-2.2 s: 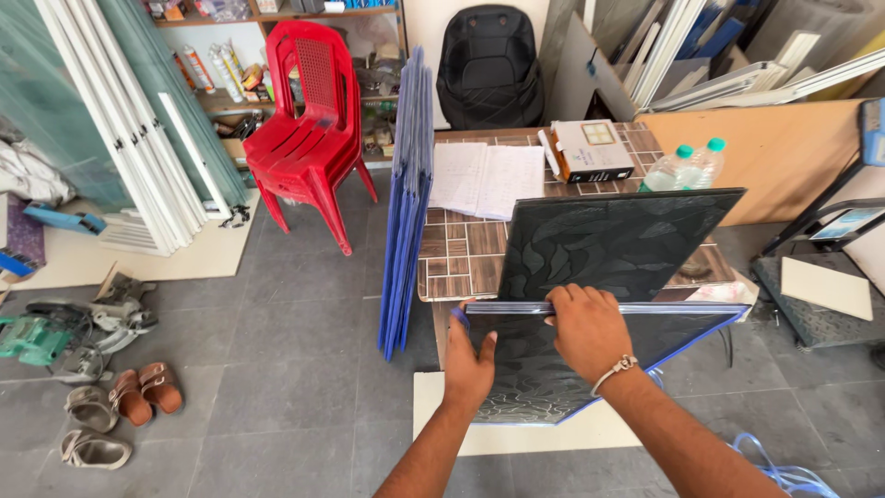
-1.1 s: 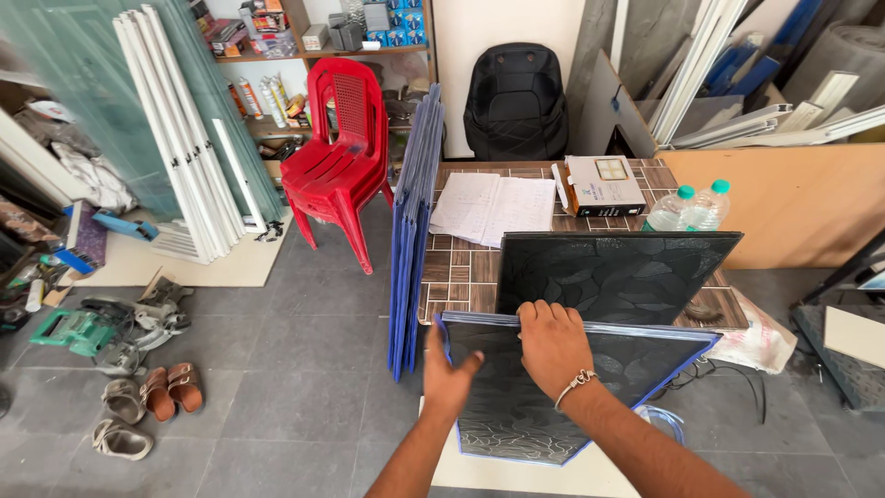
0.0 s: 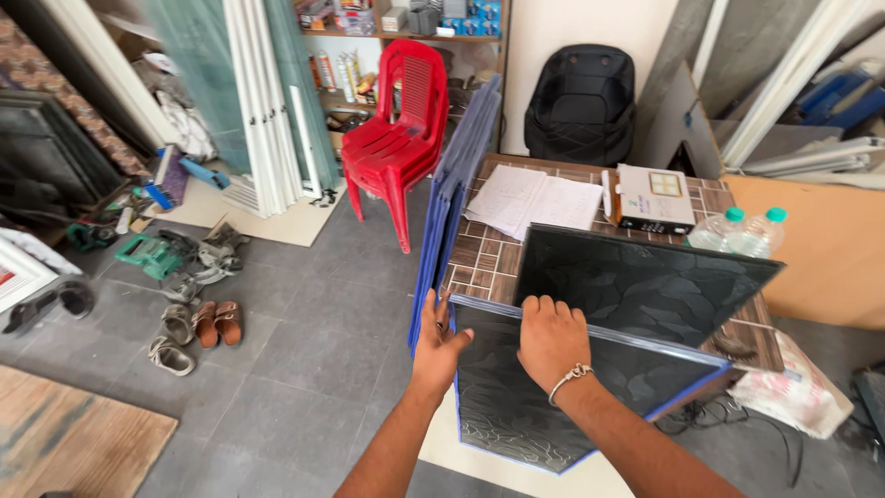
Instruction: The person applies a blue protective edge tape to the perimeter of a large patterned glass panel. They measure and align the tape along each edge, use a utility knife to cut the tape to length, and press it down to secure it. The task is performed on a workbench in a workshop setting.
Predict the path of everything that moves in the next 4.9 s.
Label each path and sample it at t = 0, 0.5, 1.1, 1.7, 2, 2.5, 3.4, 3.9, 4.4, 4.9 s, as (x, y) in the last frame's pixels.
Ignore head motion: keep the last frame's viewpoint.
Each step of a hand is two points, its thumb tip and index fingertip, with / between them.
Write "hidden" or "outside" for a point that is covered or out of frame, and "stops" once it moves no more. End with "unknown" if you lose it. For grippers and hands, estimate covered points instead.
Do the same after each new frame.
left hand: (473, 333)/(441, 284) (465, 344)/(446, 288) (479, 370)/(451, 324) (462, 338)/(460, 330) (462, 333)/(458, 325) (461, 322)/(457, 315) (455, 312)/(456, 302) (455, 316)/(457, 303) (446, 300)/(465, 300) (441, 296)/(454, 301)
right hand: (520, 343)/(527, 315) (451, 307)/(454, 298) (457, 307)/(464, 299) (475, 318)/(468, 298) (475, 317)/(466, 297) (476, 315)/(467, 297) (475, 318)/(469, 302) (484, 324)/(485, 277) (722, 370)/(712, 347) (683, 387)/(691, 381)

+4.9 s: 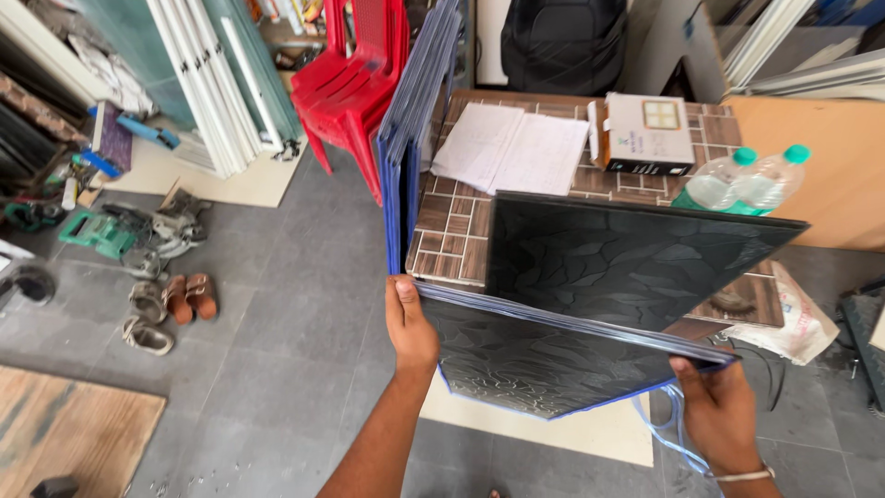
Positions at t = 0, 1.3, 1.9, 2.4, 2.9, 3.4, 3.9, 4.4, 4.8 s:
dark patterned glass panel with blue edging: (539, 357) (304, 205) (356, 133) (361, 127) (376, 134) (387, 141) (393, 135) (393, 135) hidden
left hand: (400, 284)/(418, 285) (263, 57)/(275, 73) (382, 32)/(386, 45) (422, 36)/(424, 53) (456, 46)/(457, 56) (467, 41)/(470, 49) (426, 129)/(426, 130) (462, 333)/(474, 340) (581, 367)/(581, 371)
right hand: (676, 362)/(685, 353) (378, 248)/(395, 258) (347, 211)/(347, 217) (369, 196)/(377, 201) (401, 192)/(401, 213) (419, 201)/(413, 217) (401, 242)/(409, 259) (460, 395)/(466, 403) (609, 495)/(598, 491)

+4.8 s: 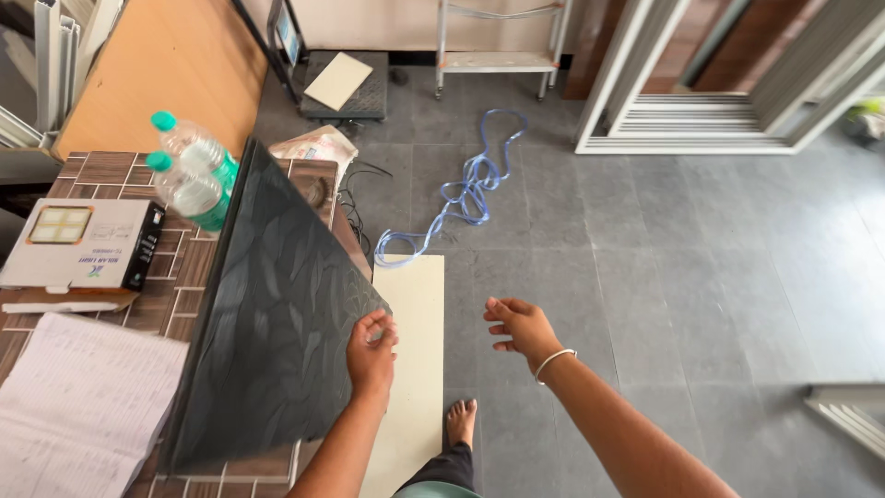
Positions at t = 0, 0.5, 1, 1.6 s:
left hand: (388, 320)/(391, 319) (388, 264)/(379, 259) (426, 254)/(418, 257) (412, 273)/(404, 274)
right hand: (491, 299)/(487, 306) (456, 198)/(457, 212) (432, 214)/(436, 220) (421, 256)/(415, 253)

